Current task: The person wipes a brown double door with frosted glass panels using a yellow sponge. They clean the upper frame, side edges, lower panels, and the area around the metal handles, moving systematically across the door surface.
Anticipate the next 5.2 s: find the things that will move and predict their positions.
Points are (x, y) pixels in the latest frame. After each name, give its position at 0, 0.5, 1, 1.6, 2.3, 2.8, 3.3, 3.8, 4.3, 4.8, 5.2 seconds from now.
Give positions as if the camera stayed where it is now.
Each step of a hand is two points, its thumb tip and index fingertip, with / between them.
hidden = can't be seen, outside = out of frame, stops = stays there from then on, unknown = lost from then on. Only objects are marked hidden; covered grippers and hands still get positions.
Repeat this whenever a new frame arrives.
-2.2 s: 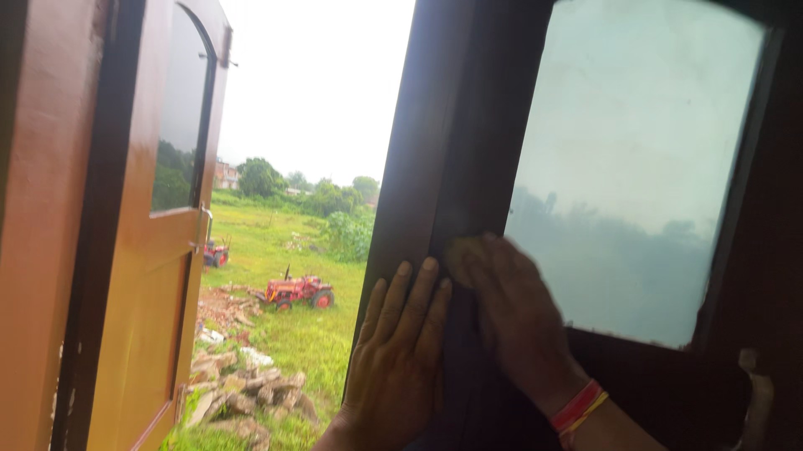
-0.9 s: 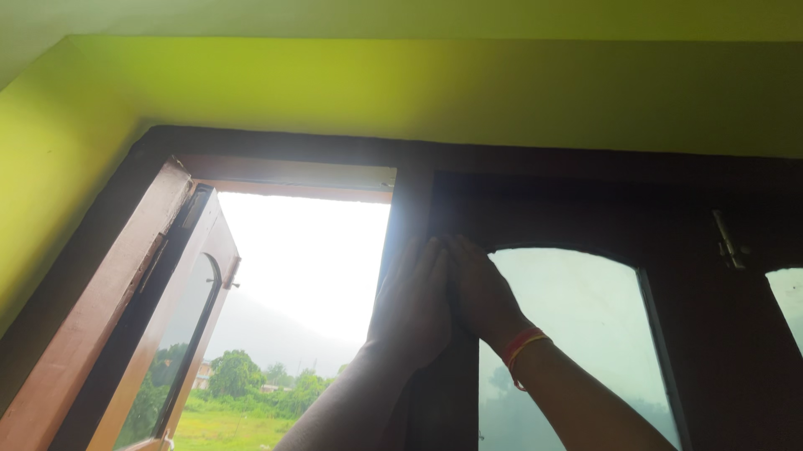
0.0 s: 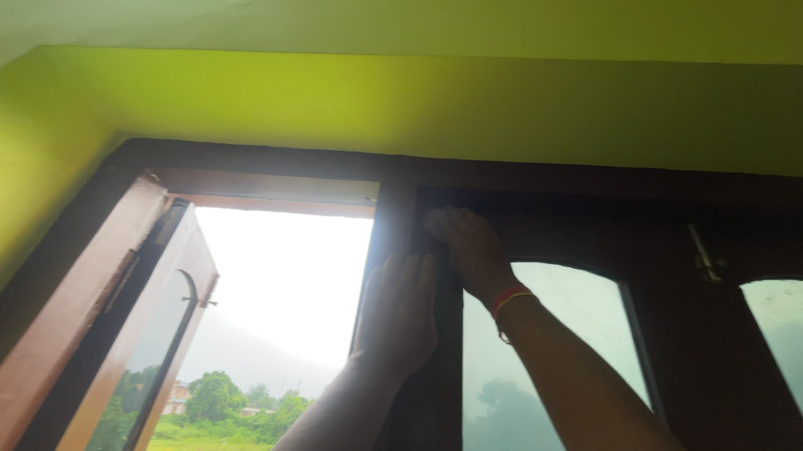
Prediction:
yellow sponge: (439, 223) (581, 228) (620, 256) (651, 325) outside outside outside outside outside outside outside
left hand: (418, 304)/(427, 266) (492, 304)/(486, 255) (595, 355)/(584, 300) (674, 406)/(648, 348) outside outside outside outside outside outside outside
right hand: (448, 237)/(436, 224) (584, 245)/(572, 225) (640, 276)/(619, 248) (685, 353)/(649, 330) outside outside outside outside outside outside outside

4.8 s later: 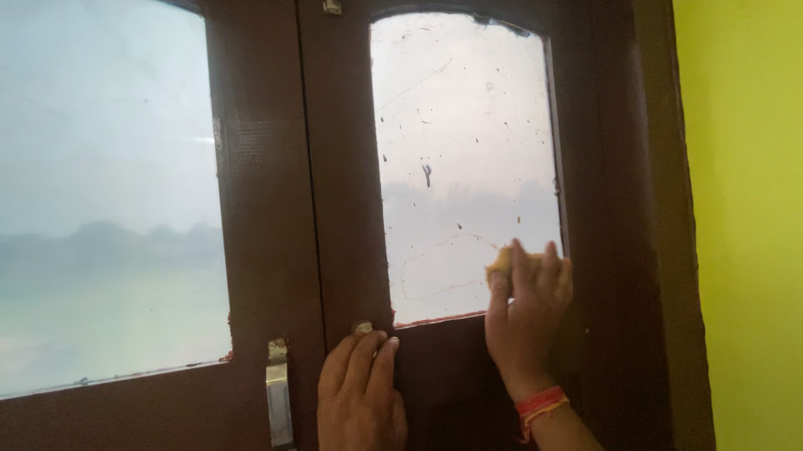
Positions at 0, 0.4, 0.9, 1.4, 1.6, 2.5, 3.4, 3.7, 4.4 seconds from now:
yellow sponge: (517, 268) (474, 231) (443, 151) (394, 16) outside outside (521, 199) (518, 247) (470, 251)
left hand: (380, 379)/(389, 342) (387, 344)/(393, 313) (365, 175)/(360, 115) (353, 85)/(337, 10) (353, 70)/outside (428, 43)/outside (443, 287)/(451, 240) (426, 299)/(440, 267) (411, 320)/(423, 325)
right hand: (485, 270)/(499, 241) (450, 237)/(464, 203) (420, 163)/(434, 132) (399, 17)/outside outside outside (510, 210)/(522, 196) (501, 257)/(515, 241) (459, 271)/(469, 251)

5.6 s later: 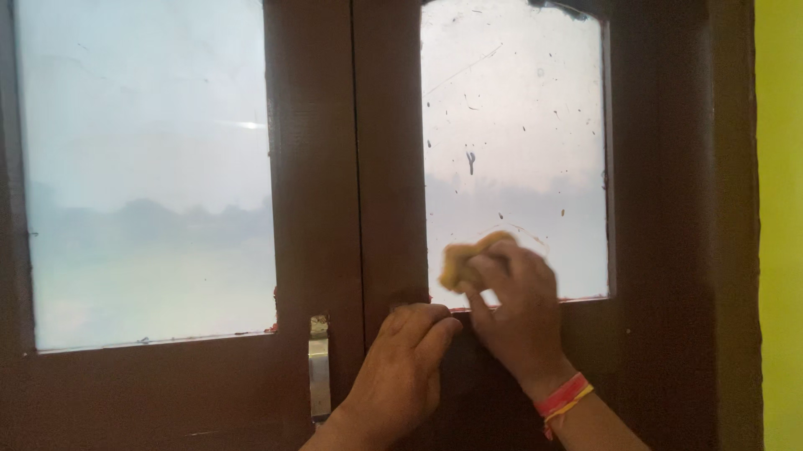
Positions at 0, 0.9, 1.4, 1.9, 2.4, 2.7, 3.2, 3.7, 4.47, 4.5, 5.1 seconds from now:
yellow sponge: (474, 262) (362, 279) (365, 201) (358, 71) outside outside outside outside (207, 240) (208, 244) (226, 275)
left hand: (440, 338)/(458, 323) (312, 337)/(317, 302) (323, 330)/(331, 312) (315, 220)/(319, 205) (328, 142)/(313, 77) (311, 161)/(299, 96) (279, 154)/(248, 75) (281, 197)/(241, 112) (260, 382)/(231, 321) (254, 382)/(223, 315) (248, 402)/(220, 405)
right hand: (462, 286)/(473, 265) (353, 309)/(356, 287) (356, 228)/(361, 209) (352, 99)/(356, 75) outside outside outside outside (212, 277)/(204, 247) (211, 284)/(202, 258) (223, 303)/(226, 281)

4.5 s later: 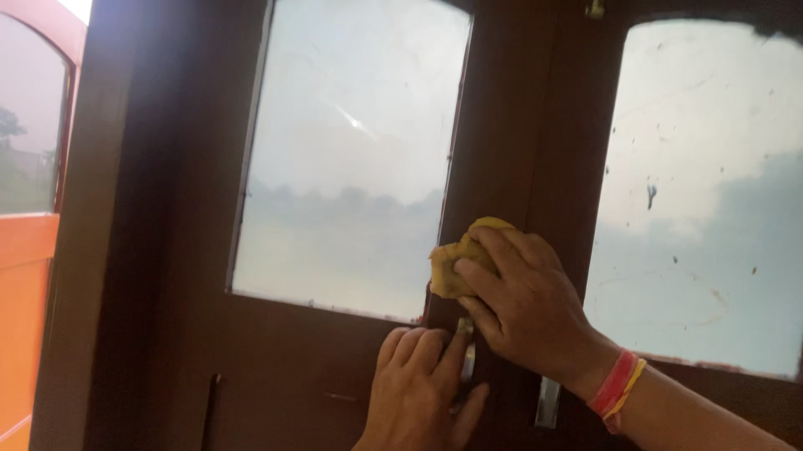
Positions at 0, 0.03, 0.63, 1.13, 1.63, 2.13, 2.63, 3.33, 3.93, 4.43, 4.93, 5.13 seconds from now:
yellow sponge: (465, 259) (465, 262) (467, 290) (487, 342) (514, 362) (511, 390) (517, 393) (526, 419) (523, 412) (505, 445) (521, 389) (505, 449)
left hand: (478, 388)/(465, 329) (479, 387)/(466, 324) (465, 402)/(441, 397) (455, 417)/(439, 415) (463, 412)/(461, 411) (471, 411)/(469, 412) (470, 417)/(464, 414) (474, 422)/(467, 416) (473, 426)/(465, 423) (470, 422)/(463, 415) (468, 428)/(461, 422) (467, 426)/(461, 425)
right hand: (462, 290)/(465, 265) (460, 295)/(462, 274) (460, 313)/(468, 295) (489, 369)/(480, 355) (509, 396)/(509, 389) (508, 431)/(504, 420) (512, 435)/(510, 429) outside outside outside (513, 431)/(518, 422) outside

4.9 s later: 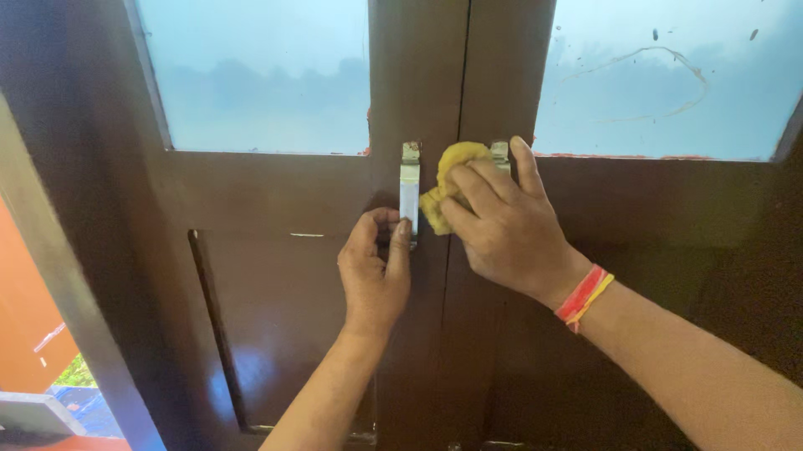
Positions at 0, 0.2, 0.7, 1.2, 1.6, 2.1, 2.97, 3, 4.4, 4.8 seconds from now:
yellow sponge: (455, 183) (440, 236) (454, 210) (446, 243) (468, 281) (482, 276) (607, 184) (604, 187) (540, 179) (563, 188)
left hand: (405, 223)/(400, 219) (405, 222)/(401, 222) (407, 223)/(402, 222) (405, 222)/(399, 217) (405, 224)/(400, 218) (427, 249)/(408, 210) (483, 239)/(491, 216) (484, 239)/(491, 216) (496, 238)/(495, 219) (496, 235)/(497, 218)
right hand: (446, 220)/(452, 213) (424, 276)/(422, 263) (441, 254)/(440, 244) (438, 285)/(431, 267) (456, 312)/(458, 297) (474, 295)/(472, 283) (643, 183)/(632, 168) (646, 178)/(635, 164) (519, 216)/(539, 165) (549, 218)/(563, 172)

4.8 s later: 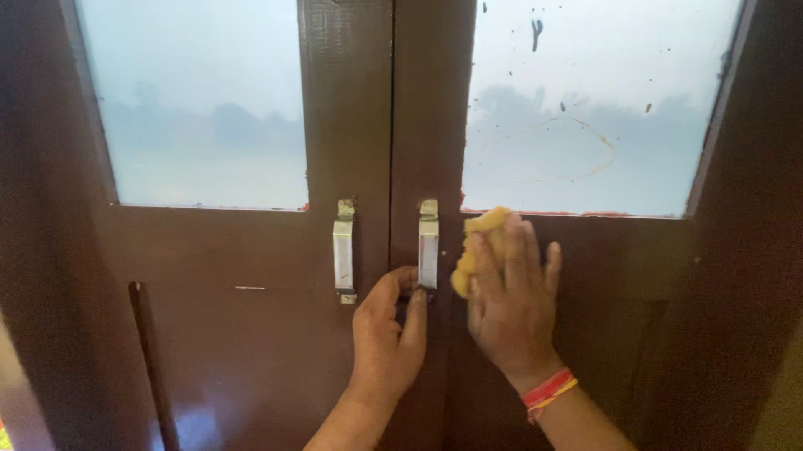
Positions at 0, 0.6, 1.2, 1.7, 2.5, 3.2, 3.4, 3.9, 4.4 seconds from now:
yellow sponge: (484, 247) (637, 255) (724, 251) (692, 211) (647, 237) (574, 255) (571, 261) (647, 263) (568, 300)
left hand: (421, 291)/(422, 275) (444, 286)/(427, 278) (446, 280)/(424, 263) (456, 256)/(423, 217) (453, 255)/(426, 213) (451, 261)/(424, 220) (454, 265)/(425, 220) (454, 267)/(426, 221) (444, 265)/(416, 221)
right hand: (475, 274)/(482, 232) (608, 274)/(639, 231) (677, 272)/(731, 234) (641, 231)/(689, 189) (655, 277)/(656, 240) (538, 274)/(567, 244) (554, 272)/(571, 244) (613, 261)/(643, 239) (547, 315)/(564, 278)

